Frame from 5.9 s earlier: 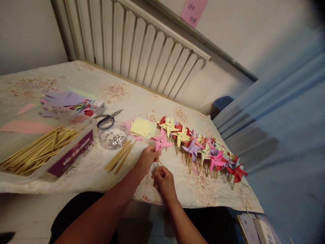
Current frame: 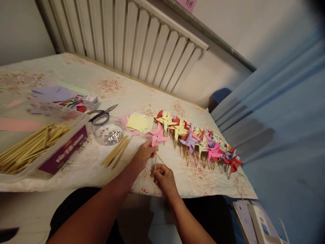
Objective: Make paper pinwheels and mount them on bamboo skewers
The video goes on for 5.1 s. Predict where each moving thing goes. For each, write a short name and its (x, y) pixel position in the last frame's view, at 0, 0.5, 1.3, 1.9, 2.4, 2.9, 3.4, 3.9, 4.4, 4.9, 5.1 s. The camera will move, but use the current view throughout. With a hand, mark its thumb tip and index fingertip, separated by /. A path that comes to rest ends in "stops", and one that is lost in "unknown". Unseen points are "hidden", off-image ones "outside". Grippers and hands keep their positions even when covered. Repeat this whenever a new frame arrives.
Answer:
left hand: (159, 148)/(157, 148) (159, 146)/(156, 146) (153, 139)/(152, 143) (154, 139)/(152, 143) (155, 139)/(152, 144) (152, 137)/(151, 142) (153, 138)/(152, 142) (148, 137)/(145, 136) (147, 136)/(146, 138) (150, 137)/(147, 140) (151, 137)/(148, 140)

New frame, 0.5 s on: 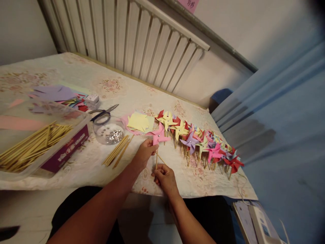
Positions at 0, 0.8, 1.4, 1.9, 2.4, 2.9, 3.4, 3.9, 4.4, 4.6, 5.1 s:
left hand: (160, 146)/(157, 145) (154, 139)/(153, 142) (155, 138)/(153, 142) (156, 139)/(153, 144) (154, 137)/(152, 142) (154, 137)/(153, 142) (149, 137)/(146, 135) (148, 135)/(147, 137) (151, 137)/(148, 140) (152, 137)/(149, 140) (152, 139)/(151, 140)

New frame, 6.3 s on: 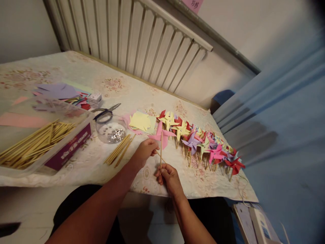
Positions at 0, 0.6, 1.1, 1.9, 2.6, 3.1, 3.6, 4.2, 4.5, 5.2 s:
pink paper pinwheel on a skewer: (162, 137) (159, 137) (154, 138) (153, 138) (153, 138) (156, 136) (160, 135) stops
left hand: (158, 145)/(157, 147) (149, 133)/(146, 133) (152, 133)/(149, 136) (151, 133)/(148, 136) (149, 132)/(148, 135) (141, 128)/(144, 134) (151, 141)/(150, 143) (162, 152)/(160, 152) stops

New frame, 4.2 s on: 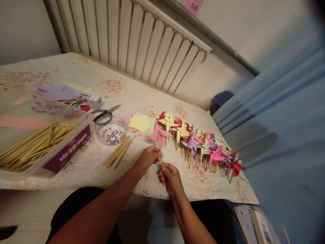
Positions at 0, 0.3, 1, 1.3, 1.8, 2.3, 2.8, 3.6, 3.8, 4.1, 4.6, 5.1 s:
left hand: (162, 154)/(160, 154) (163, 155)/(160, 155) (163, 154)/(160, 155) (162, 154)/(161, 155) (165, 154)/(161, 152) (159, 148)/(158, 150) (159, 148)/(158, 150) (159, 149)/(158, 149) (159, 148)/(157, 149) (159, 148)/(157, 149) (162, 156)/(159, 159) (165, 163)/(160, 165)

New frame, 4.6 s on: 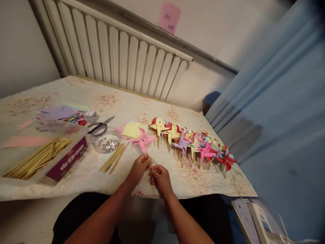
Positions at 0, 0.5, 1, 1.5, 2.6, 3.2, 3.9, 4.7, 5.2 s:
pink paper pinwheel on a skewer: (143, 142) (146, 141) (151, 141) (163, 132) (160, 128) stops
left hand: (152, 158)/(151, 162) (155, 164)/(152, 167) (157, 165)/(153, 169) (159, 153)/(159, 156) (158, 146)/(158, 147) (158, 146)/(158, 147) (152, 151)/(153, 153) (132, 167)/(134, 168) (132, 167)/(134, 168)
right hand: (152, 172)/(152, 170) (153, 171)/(153, 172) (165, 176)/(163, 177) (174, 177)/(172, 179) stops

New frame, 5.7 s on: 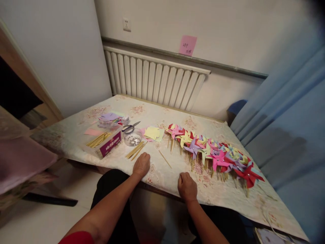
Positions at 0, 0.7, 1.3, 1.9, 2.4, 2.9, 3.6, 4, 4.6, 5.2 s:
single bamboo skewer: (165, 159) (165, 159) (165, 159) (164, 158) (160, 153) (151, 145) (147, 140) hidden hidden hidden
left hand: (148, 159)/(149, 161) (148, 160)/(149, 161) (148, 159)/(149, 161) (153, 151)/(153, 153) (155, 149)/(155, 151) (156, 150)/(156, 151) (154, 147)/(155, 149) stops
right hand: (183, 177)/(181, 179) (179, 174)/(178, 175) (175, 171)/(175, 170) (173, 168)/(173, 168) (169, 161)/(168, 162) (162, 154)/(162, 155) (158, 141)/(157, 142) (149, 135)/(149, 134) stops

